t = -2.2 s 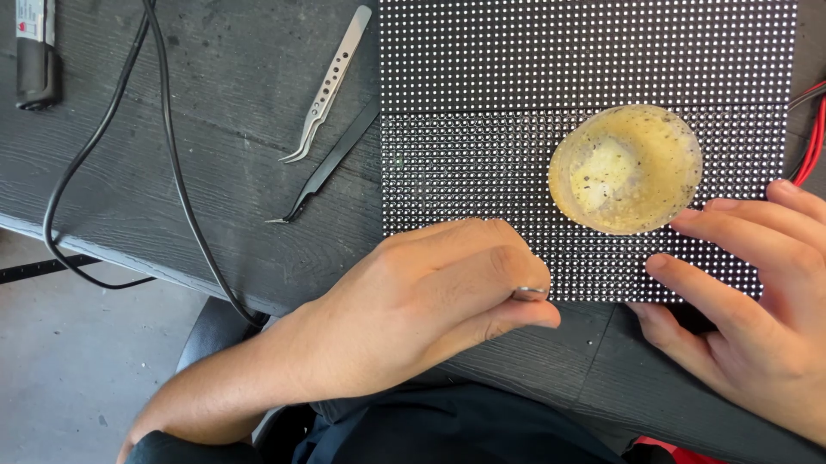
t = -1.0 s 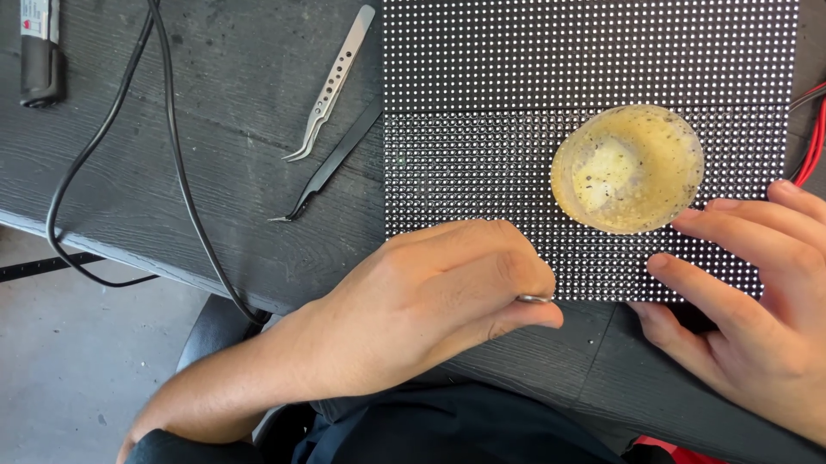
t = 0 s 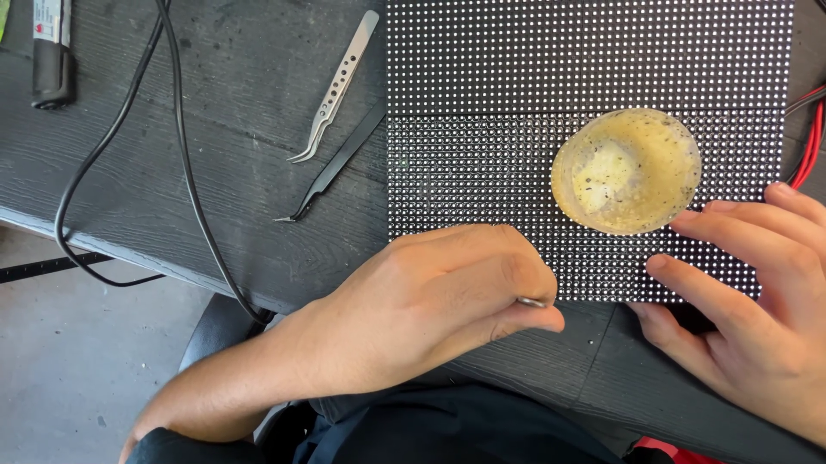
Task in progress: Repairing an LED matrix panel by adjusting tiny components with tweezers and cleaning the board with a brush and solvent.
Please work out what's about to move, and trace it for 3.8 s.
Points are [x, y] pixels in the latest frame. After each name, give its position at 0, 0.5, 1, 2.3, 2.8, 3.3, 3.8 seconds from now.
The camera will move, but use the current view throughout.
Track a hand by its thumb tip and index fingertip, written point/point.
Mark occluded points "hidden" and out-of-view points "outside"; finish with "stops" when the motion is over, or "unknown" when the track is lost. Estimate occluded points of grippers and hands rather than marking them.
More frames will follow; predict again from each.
straight silver tweezers: [530, 302] [522, 282] [521, 279] [500, 269] [338, 157] [159, 68] [139, 90]
LED matrix panel: [587, 115] [587, 115] [587, 115] [587, 115] [587, 115] [607, 177] [627, 169]
yellowish plastic cup: [626, 171] [626, 171] [626, 171] [626, 171] [626, 171] [651, 232] [686, 215]
left hand: [558, 323]/[537, 308] [551, 303]/[538, 294] [551, 298]/[537, 288] [553, 308]/[547, 282] [374, 245]/[367, 163] [133, 148]/[100, 126] [128, 166]/[92, 168]
right hand: [639, 301]/[659, 265] [640, 300]/[658, 266] [646, 300]/[660, 266] [648, 304]/[668, 266] [647, 352]/[688, 292] [661, 365]/[711, 310] [724, 358]/[777, 309]

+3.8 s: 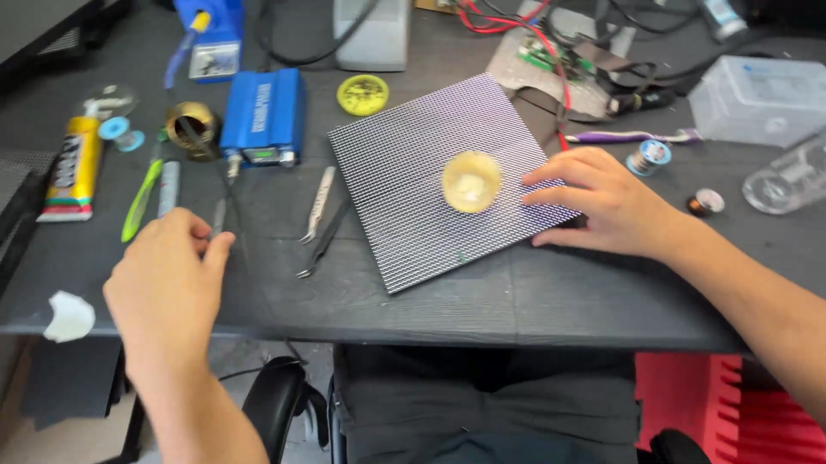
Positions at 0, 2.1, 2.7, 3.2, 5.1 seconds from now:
straight silver tweezers: [218, 222] [212, 250] stops
yellowish plastic cup: [471, 182] [492, 181] stops
green toothbrush: [147, 187] [133, 175] [425, 217] [516, 330] [278, 196]
clear spray bottle: [790, 178] [778, 198] [561, 441] [578, 434] [544, 415]
left hand: [226, 240]/[209, 245] [127, 191]/[117, 185] [381, 221]/[389, 216] [493, 296]/[488, 303] [265, 206]/[264, 206]
right hand: [534, 242]/[525, 204] [797, 258]/[792, 266] [598, 456]/[563, 380] [611, 459]/[561, 386] [542, 403]/[505, 445]

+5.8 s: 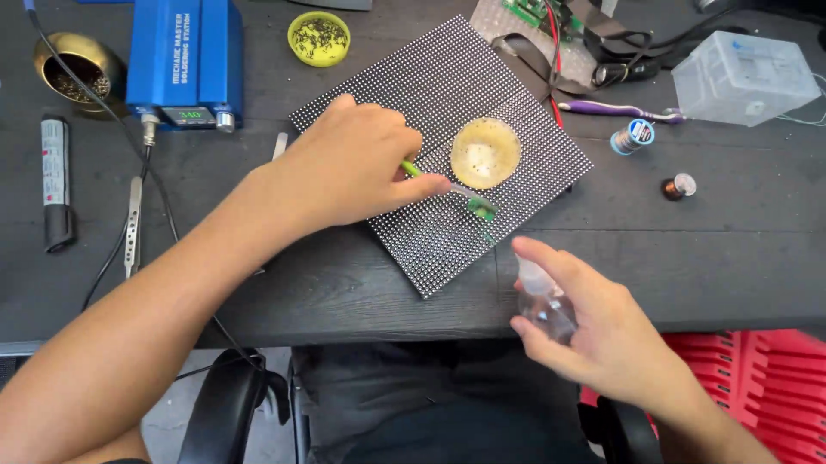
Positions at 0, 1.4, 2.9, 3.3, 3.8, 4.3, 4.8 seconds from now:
green toothbrush: [416, 171] [404, 159] [413, 166] [433, 202] [431, 199] stops
clear spray bottle: [549, 309] [548, 315] [695, 207] stops
left hand: [446, 190]/[385, 182] [449, 167]/[381, 168] [460, 194]/[409, 162] [477, 221]/[425, 186] [477, 217]/[424, 185] [474, 215]/[419, 185] [468, 211]/[416, 181]
right hand: [521, 326]/[517, 248] [521, 321]/[524, 245] [527, 213]/[523, 200] [524, 214]/[521, 200] stops

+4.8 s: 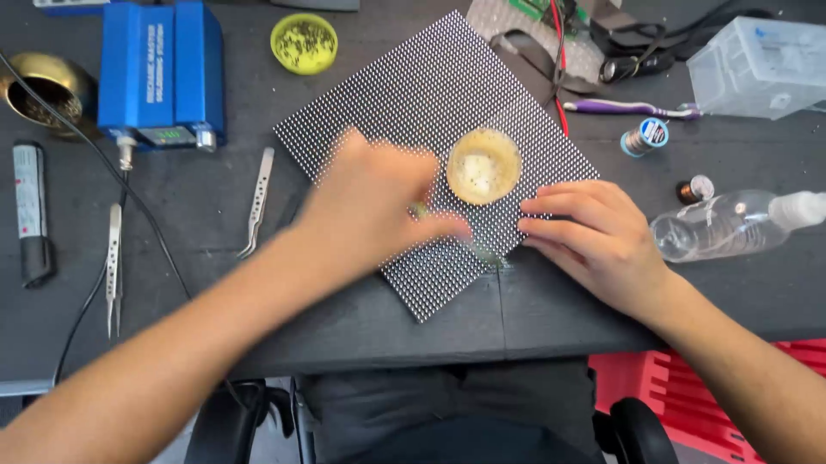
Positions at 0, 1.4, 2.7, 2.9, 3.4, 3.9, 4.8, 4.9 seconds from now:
curved silver tweezers: [258, 202] [258, 202] [277, 188] [411, 262] [436, 263] [429, 250] [435, 258] [434, 259]
green toothbrush: [423, 213] [344, 132] [373, 127] stops
left hand: [468, 233]/[411, 202] [390, 157]/[331, 130] [329, 232]/[321, 212] [453, 262]/[441, 250] [461, 247]/[460, 231] [456, 238]/[460, 236] [457, 238]/[452, 242] [454, 237]/[452, 242]
right hand: [525, 236]/[523, 226] [522, 232]/[519, 224] [504, 281]/[508, 233] [501, 271]/[502, 229] [497, 263]/[493, 224] stops

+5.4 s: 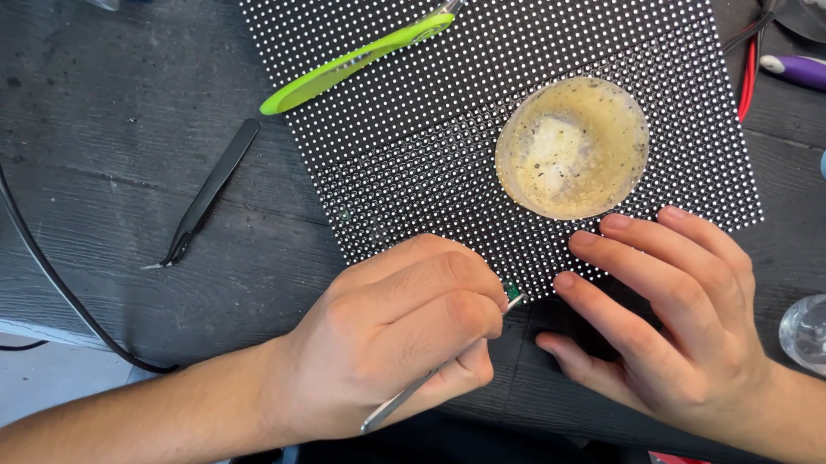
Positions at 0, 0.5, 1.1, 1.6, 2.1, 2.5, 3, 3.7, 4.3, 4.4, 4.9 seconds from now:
left hand: [496, 319]/[484, 336] [492, 315]/[485, 335] [495, 324]/[483, 338] [495, 325]/[482, 337] [496, 325]/[484, 339] [494, 324]/[484, 338] [495, 331]/[483, 341] [491, 330]/[480, 342] [493, 338]/[483, 345] [494, 336]/[483, 345] [494, 343]/[482, 347]

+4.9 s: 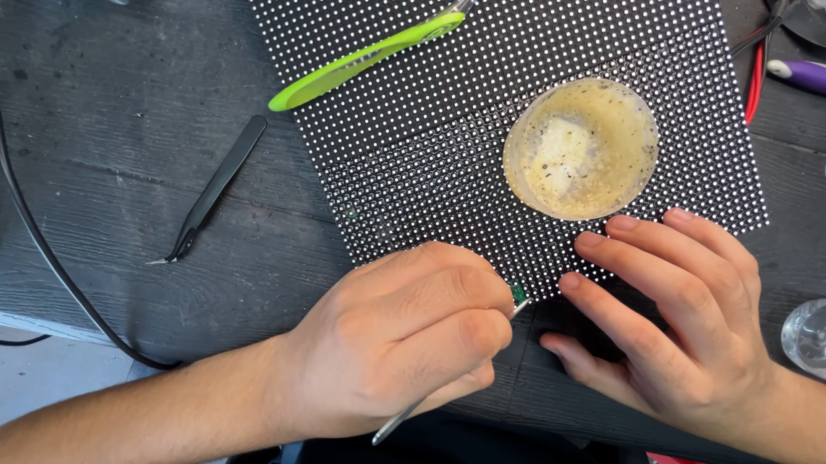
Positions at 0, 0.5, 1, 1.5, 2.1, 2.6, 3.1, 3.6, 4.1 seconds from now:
curved silver tweezers: [445, 375] [446, 378] [444, 377] [449, 378] [504, 391] [519, 407] [452, 376] [459, 378] [519, 411]
left hand: [503, 340]/[490, 344] [501, 336]/[489, 344] [501, 331]/[489, 341] [501, 336]/[490, 346] [525, 411]/[512, 399] [513, 447]/[515, 395] [509, 339]/[497, 344] [511, 338]/[493, 354] [548, 410]/[531, 405]
right hand: [551, 343]/[570, 278] [553, 343]/[570, 280] [551, 343]/[571, 278] [552, 341]/[572, 280] [558, 390]/[580, 301] [588, 380]/[575, 358] [583, 356]/[602, 334] [577, 350]/[596, 332] [570, 383]/[578, 326]

